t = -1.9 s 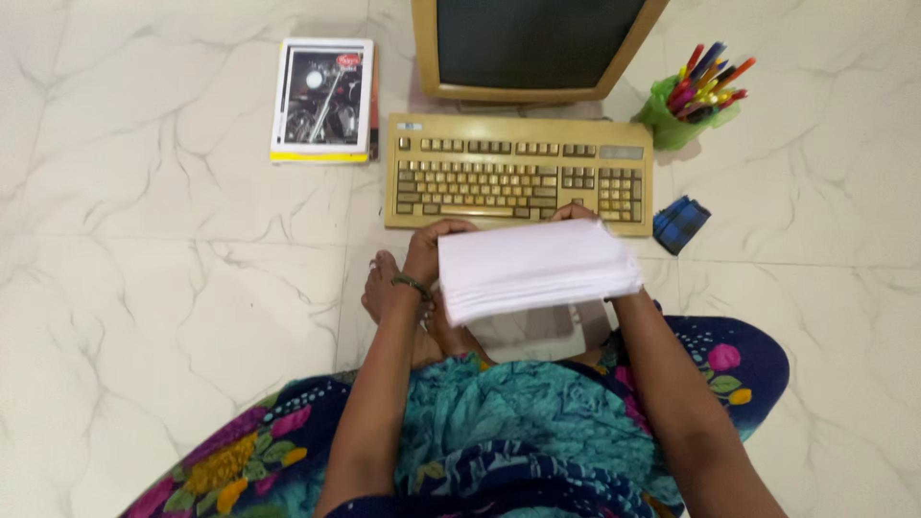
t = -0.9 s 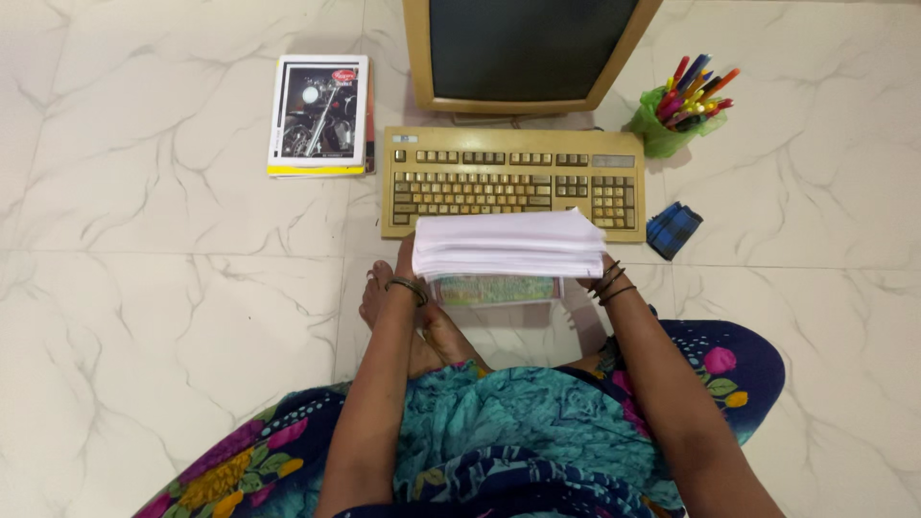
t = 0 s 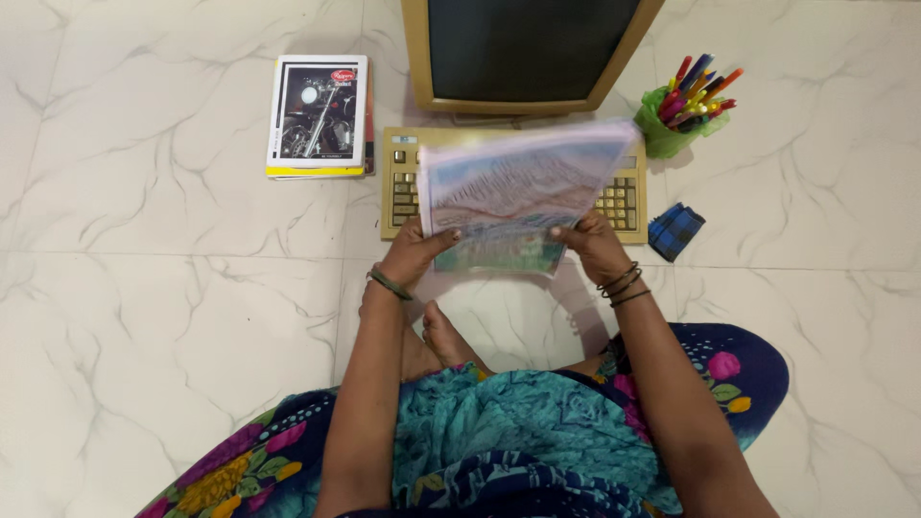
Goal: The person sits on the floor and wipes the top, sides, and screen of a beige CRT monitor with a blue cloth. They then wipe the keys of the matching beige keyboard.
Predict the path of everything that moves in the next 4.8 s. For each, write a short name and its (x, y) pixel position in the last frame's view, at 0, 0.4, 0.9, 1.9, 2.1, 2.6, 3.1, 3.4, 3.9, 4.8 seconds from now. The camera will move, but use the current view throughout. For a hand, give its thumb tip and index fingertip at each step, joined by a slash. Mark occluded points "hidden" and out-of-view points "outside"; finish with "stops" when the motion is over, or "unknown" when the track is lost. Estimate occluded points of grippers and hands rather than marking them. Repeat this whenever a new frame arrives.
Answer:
stack of papers with colorful drawing: (515, 199) (504, 230) (496, 191) (270, 156) (242, 176) (293, 106) (288, 99) (295, 108) stops
left hand: (458, 236)/(461, 229) (452, 259)/(452, 239) (449, 224)/(449, 208) (374, 235)/(346, 213) (391, 244)/(366, 214) (394, 250)/(360, 214) (395, 250)/(360, 214) (393, 248)/(359, 212) (326, 258)/(321, 236) (312, 499)/(340, 436)
right hand: (552, 232)/(550, 220) (538, 240)/(537, 225) (552, 231)/(547, 225) (333, 206)/(330, 171) (312, 221)/(312, 188) (345, 140)/(352, 112) (354, 168)/(368, 124) (368, 179)/(380, 142) (643, 291)/(646, 260) (545, 271)/(533, 239)

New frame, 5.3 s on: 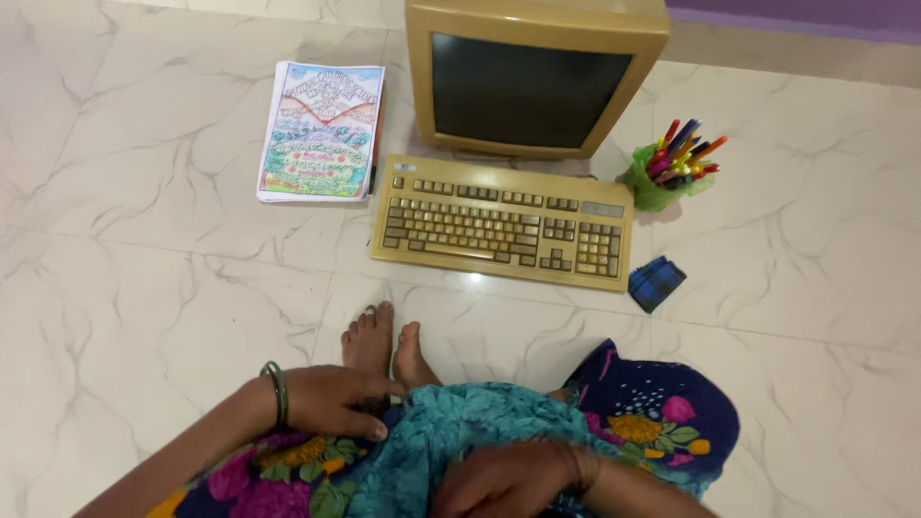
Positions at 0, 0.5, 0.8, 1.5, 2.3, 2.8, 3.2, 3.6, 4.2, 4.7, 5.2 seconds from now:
beige keyboard: (502, 222) (502, 222) (502, 222) (498, 219) (487, 246) stops
green cup of pens: (666, 171) (666, 171) (666, 171) (666, 171) (666, 171) (666, 171) (666, 171) (666, 171) (663, 166) (706, 191) (713, 185)
left hand: (381, 435)/(402, 398) (407, 406)/(420, 371) (396, 399)/(405, 373) (427, 421)/(441, 401) (436, 381)/(448, 353) (387, 268)/(360, 236) (403, 291)/(357, 249) stops
right hand: (479, 513)/(460, 517) (472, 468)/(459, 458) (451, 480)/(439, 470) (498, 222)/(508, 200) (502, 248)/(524, 202) (593, 281)/(615, 253) (592, 284)/(620, 261) (611, 263)/(640, 249) (678, 185)/(672, 179) (722, 215)/(722, 209) (629, 295)/(657, 275)

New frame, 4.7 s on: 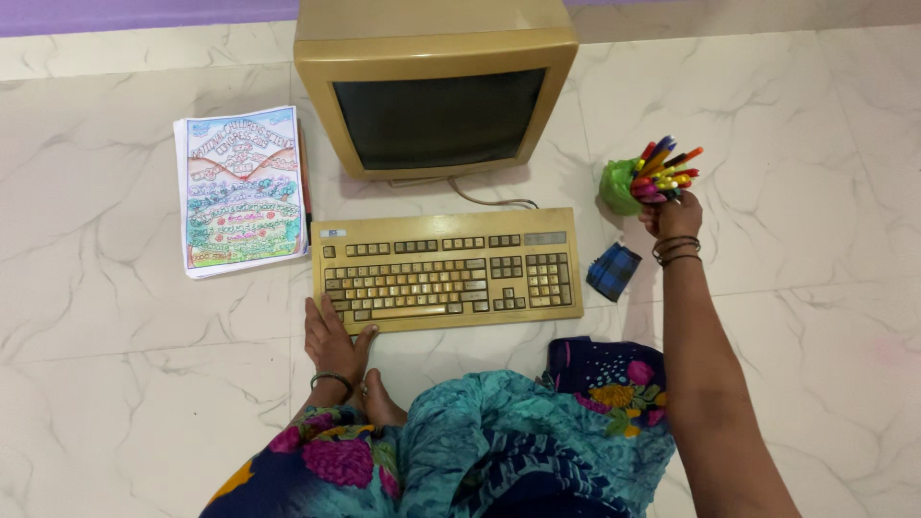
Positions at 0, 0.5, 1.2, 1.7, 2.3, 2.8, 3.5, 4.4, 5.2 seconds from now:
blue checked cloth: (613, 270) (609, 267) (544, 168) outside outside outside outside outside (451, 5)
left hand: (374, 327)/(322, 296) (376, 329)/(323, 296) (378, 331)/(326, 298) (382, 330)/(331, 296) (362, 118)/(337, 42) (353, 58)/(319, 19) (335, 56)/(316, 21) (324, 46)/(315, 19) (420, 67)/(391, 16)
right hand: (662, 193)/(661, 188) (592, 283)/(614, 259) (564, 175)/(558, 153) (484, 22)/outside (480, 26)/(502, 1) (436, 8)/outside (329, 19)/outside (397, 18)/outside (464, 47)/(479, 16)

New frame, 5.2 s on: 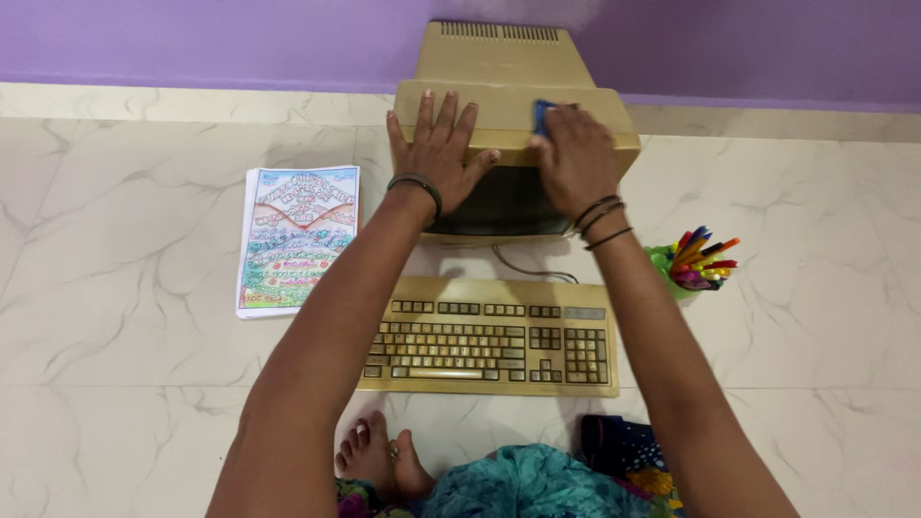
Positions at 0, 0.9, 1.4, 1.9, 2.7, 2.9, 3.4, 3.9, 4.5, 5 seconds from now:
blue checked cloth: (548, 117) hidden hidden hidden (512, 251) (525, 247) (479, 247) (430, 244) (487, 242) (535, 241)
left hand: (496, 153)/(471, 104) (507, 175)/(480, 115) (508, 180)/(482, 114) (508, 182)/(482, 113) (504, 187)/(478, 111) (505, 187)/(480, 109) (503, 189)/(479, 108) (501, 191)/(478, 109) stops
right hand: (538, 139)/(552, 112) (599, 174)/(579, 172) (614, 158)/(593, 154) (603, 172)/(583, 165) (516, 239)/(519, 237) (535, 235)/(534, 229) (490, 241)/(484, 234) (432, 236)/(433, 232) (516, 236)/(526, 220) (529, 244)/(541, 230)

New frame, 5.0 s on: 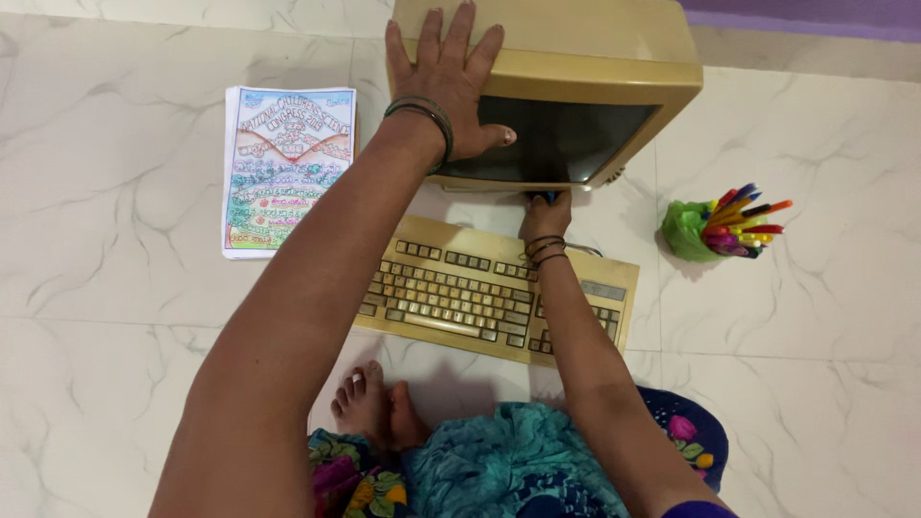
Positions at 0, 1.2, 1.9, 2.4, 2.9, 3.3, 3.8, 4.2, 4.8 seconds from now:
blue checked cloth: (544, 196) hidden (474, 195) (576, 201) (601, 192) (614, 178) (661, 29) (653, 13) outside
left hand: (509, 142)/(495, 30) (503, 149)/(495, 33) (503, 149)/(498, 32) (496, 151)/(496, 30) (489, 151)/(499, 37) (487, 151)/(498, 38) (485, 157)/(492, 48) (491, 154)/(496, 47) (492, 154)/(498, 48)
right hand: (537, 198)/(551, 184) (528, 194)/(545, 185) (453, 212)/(472, 206) (573, 215)/(578, 198) (609, 177)/(605, 174) (626, 176)/(618, 166) (711, 53)/(642, 47) (625, 111)/(596, 109) (635, 15)/(631, 19)

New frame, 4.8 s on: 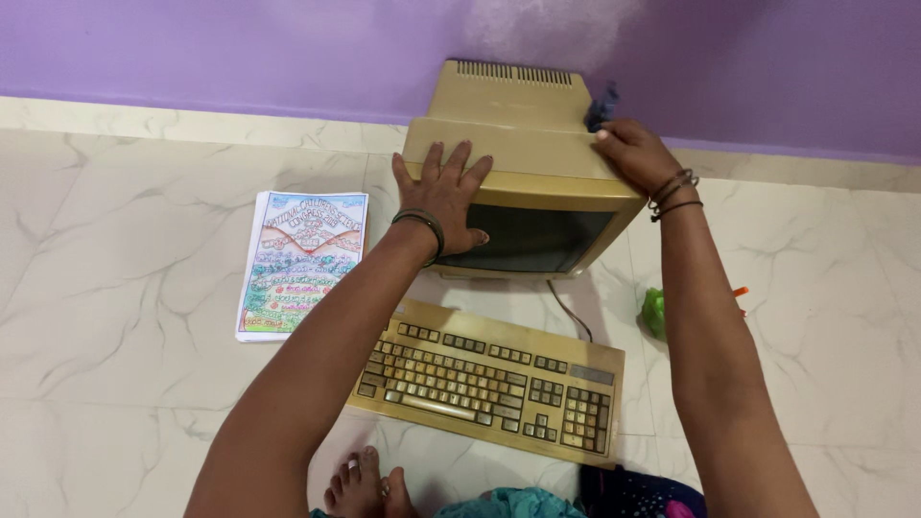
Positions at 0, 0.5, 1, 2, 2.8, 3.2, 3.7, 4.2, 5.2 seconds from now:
blue checked cloth: (603, 109) (462, 96) (568, 75) (498, 123) (549, 148) (618, 140) hidden hidden hidden
right hand: (598, 128)/(598, 129) (455, 122)/(463, 105) (527, 99)/(561, 77) (475, 153)/(489, 126) (528, 184)/(539, 151) (625, 149)/(615, 144) (612, 160)/(595, 154) (603, 105)/(584, 108) (620, 232)/(603, 218)

